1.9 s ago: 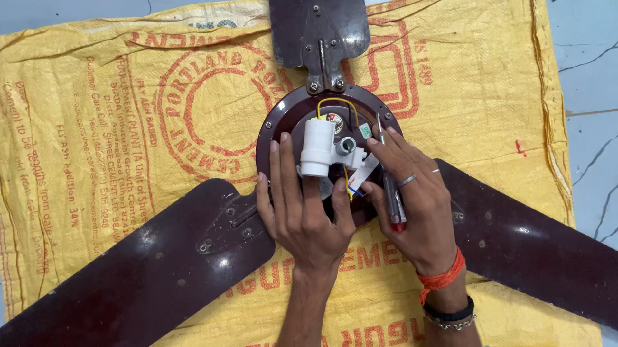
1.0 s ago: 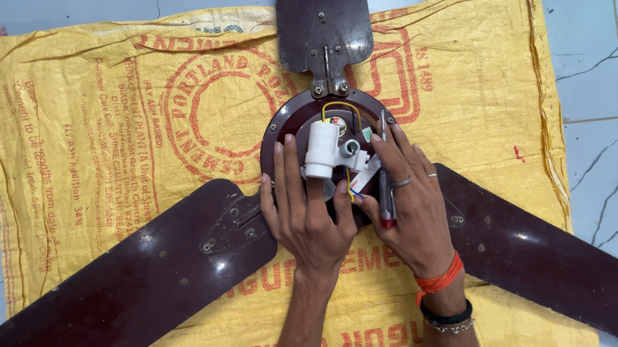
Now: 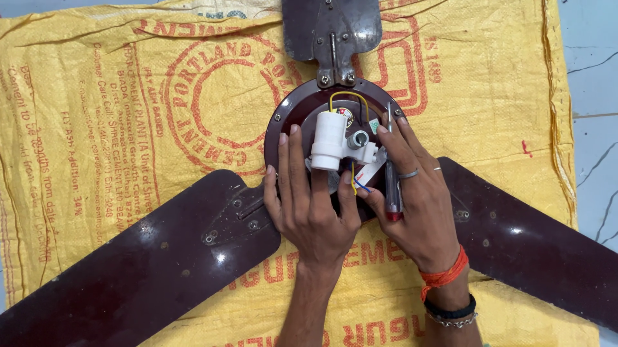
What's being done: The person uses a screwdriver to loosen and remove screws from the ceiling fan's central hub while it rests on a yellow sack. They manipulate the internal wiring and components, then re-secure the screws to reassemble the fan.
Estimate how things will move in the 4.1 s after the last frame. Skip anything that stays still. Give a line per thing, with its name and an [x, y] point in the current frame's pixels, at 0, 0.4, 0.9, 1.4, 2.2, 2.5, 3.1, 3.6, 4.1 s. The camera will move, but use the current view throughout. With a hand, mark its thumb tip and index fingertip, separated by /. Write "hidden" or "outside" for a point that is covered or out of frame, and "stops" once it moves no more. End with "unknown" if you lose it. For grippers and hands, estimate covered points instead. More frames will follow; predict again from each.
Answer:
clear screwdriver with red cap: [392, 173] [391, 172] [423, 186] [418, 183] [421, 180] [424, 177] [422, 173] [446, 181] [511, 162]
left hand: [345, 170]/[317, 138] [343, 169]/[318, 138] [340, 166]/[320, 140] [341, 173]/[315, 138] [332, 171]/[280, 138] [329, 170]/[282, 141] [332, 166]/[281, 134] [344, 173]/[325, 148] [345, 177]/[329, 151]
right hand: [360, 193]/[381, 129] [358, 192]/[381, 128] [389, 180]/[410, 135] [389, 182]/[410, 140] [393, 179]/[412, 138] [398, 175]/[414, 135] [397, 169]/[412, 132] [420, 163]/[425, 136] [467, 158]/[455, 156]

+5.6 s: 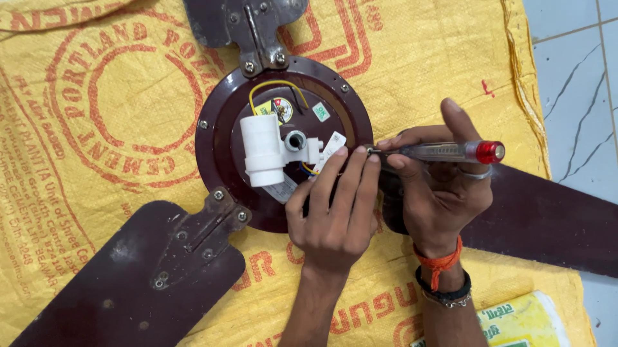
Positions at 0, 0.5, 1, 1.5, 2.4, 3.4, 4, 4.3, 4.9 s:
clear screwdriver with red cap: [444, 152] [434, 142] [432, 135] [454, 143] [407, 140] [450, 206] [445, 215] [448, 173] [439, 127]
right hand: [393, 149]/[453, 108] [393, 147]/[444, 106] [394, 145]/[434, 103] [407, 153]/[436, 125] [387, 153]/[386, 136] [415, 190]/[419, 175] [411, 200]/[411, 179] [411, 169]/[411, 149] [402, 141]/[395, 131]

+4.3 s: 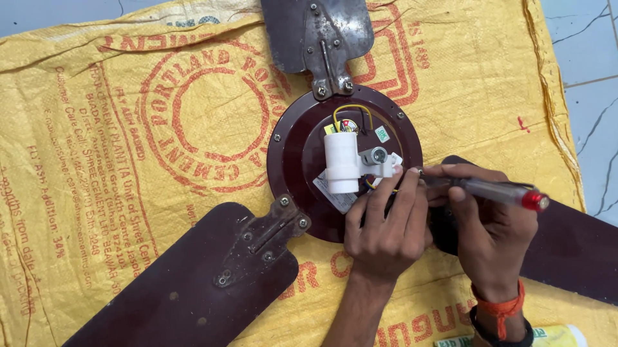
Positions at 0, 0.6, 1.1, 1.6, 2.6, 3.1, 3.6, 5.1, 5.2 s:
clear screwdriver with red cap: [488, 191] [480, 152] [484, 161] [479, 152] [501, 124] [496, 123] [498, 127] [584, 150] [574, 154]
left hand: [413, 189]/[416, 186] [416, 184]/[415, 182] [416, 181]/[415, 183] [418, 186]/[417, 187] [394, 211]/[413, 195] [393, 265]/[405, 245] [397, 229]/[409, 210] [363, 190]/[377, 174] [364, 190]/[377, 171]
right hand: [454, 186]/[453, 169] [446, 161]/[439, 153] [449, 160]/[436, 158] [444, 154]/[431, 157] [446, 135]/[427, 131] [440, 131]/[421, 129] [438, 135]/[419, 131] [451, 148]/[427, 140] [448, 151]/[425, 139]

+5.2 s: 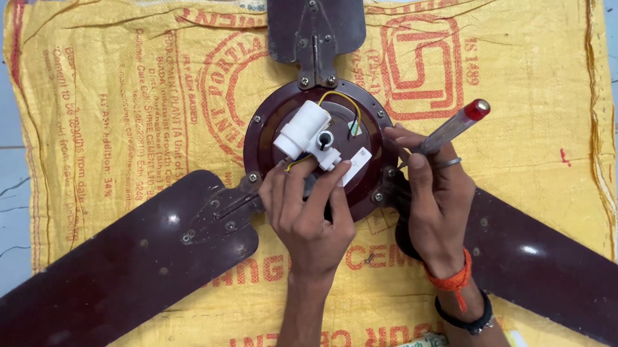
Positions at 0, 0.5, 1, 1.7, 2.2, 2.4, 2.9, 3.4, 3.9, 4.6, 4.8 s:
maroon three-blade ceiling fan: [322, 151] [322, 145] [318, 147] [309, 142] [307, 141] [305, 143] [300, 136] [322, 139] [328, 139] [333, 148] [327, 149]
clear screwdriver with red cap: [447, 132] [461, 125] [442, 187] [356, 160] [356, 228] [356, 257] stops
left hand: [335, 181]/[343, 162] [335, 187]/[344, 164] [259, 186]/[245, 157] [238, 194]/[240, 143] [238, 195]/[242, 146] [235, 190]/[239, 147] [241, 191]/[237, 159] [260, 187]/[255, 164] [255, 188]/[256, 159] [269, 209]/[262, 150] [266, 210]/[258, 154]
right hand: [415, 152]/[401, 140] [428, 138]/[419, 140] [430, 148]/[436, 133] [352, 205]/[359, 138] [359, 248]/[368, 219] [367, 258]/[373, 265] [287, 256]/[289, 204] [275, 216]/[277, 174] [276, 230]/[278, 199] [372, 168]/[391, 124] [364, 170]/[380, 129]

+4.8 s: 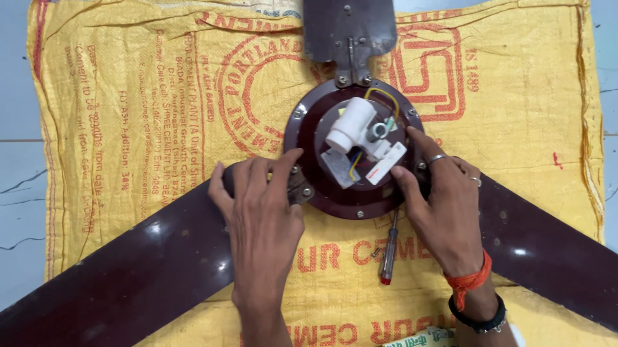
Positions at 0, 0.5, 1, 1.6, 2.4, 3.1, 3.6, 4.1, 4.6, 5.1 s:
maroon three-blade ceiling fan: [354, 148] [350, 151] [357, 158] [358, 157] [361, 156] [366, 153] [369, 152] [368, 157] stops
clear screwdriver with red cap: [390, 252] [390, 252] [390, 252] [390, 252] [387, 269] [478, 231] [523, 157] [506, 162] [500, 168] [495, 162]
left hand: [295, 207]/[294, 151] [279, 201]/[290, 156] [282, 205]/[294, 156] [292, 215]/[294, 155] [366, 232]/[314, 136] [407, 188]/[315, 131] [406, 172]/[418, 159] [414, 170]/[416, 161] [419, 173]/[415, 159] [426, 181]/[415, 162]
right hand: [394, 169]/[409, 130] [396, 172]/[413, 133] [403, 159]/[420, 129] [418, 207]/[424, 192] [391, 254]/[395, 246] [474, 229]/[473, 203] [477, 167]/[486, 147] [463, 172]/[483, 148] [457, 172]/[479, 148] [456, 169]/[474, 144]

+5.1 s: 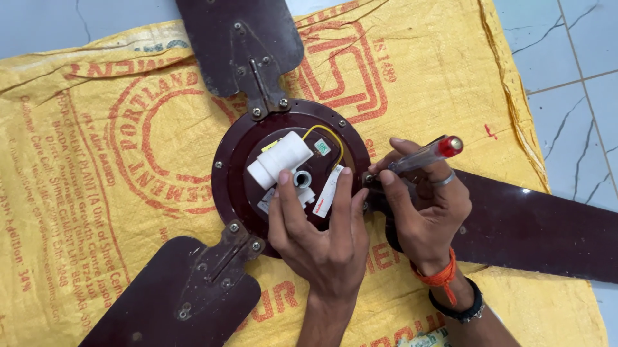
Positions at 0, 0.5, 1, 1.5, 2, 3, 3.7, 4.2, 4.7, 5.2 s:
clear screwdriver with red cap: [420, 159] [419, 164] [424, 167] [426, 169] [434, 154] [428, 164] [415, 151] [408, 163] [411, 174] [425, 174]
right hand: [385, 172]/[396, 142] [390, 167]/[389, 158] [394, 168]/[397, 155] [394, 175]/[409, 148] [410, 171]/[493, 148] [398, 170]/[478, 158] [393, 158]/[453, 139] [394, 168]/[454, 145] [391, 175]/[452, 157] [414, 174]/[474, 166]

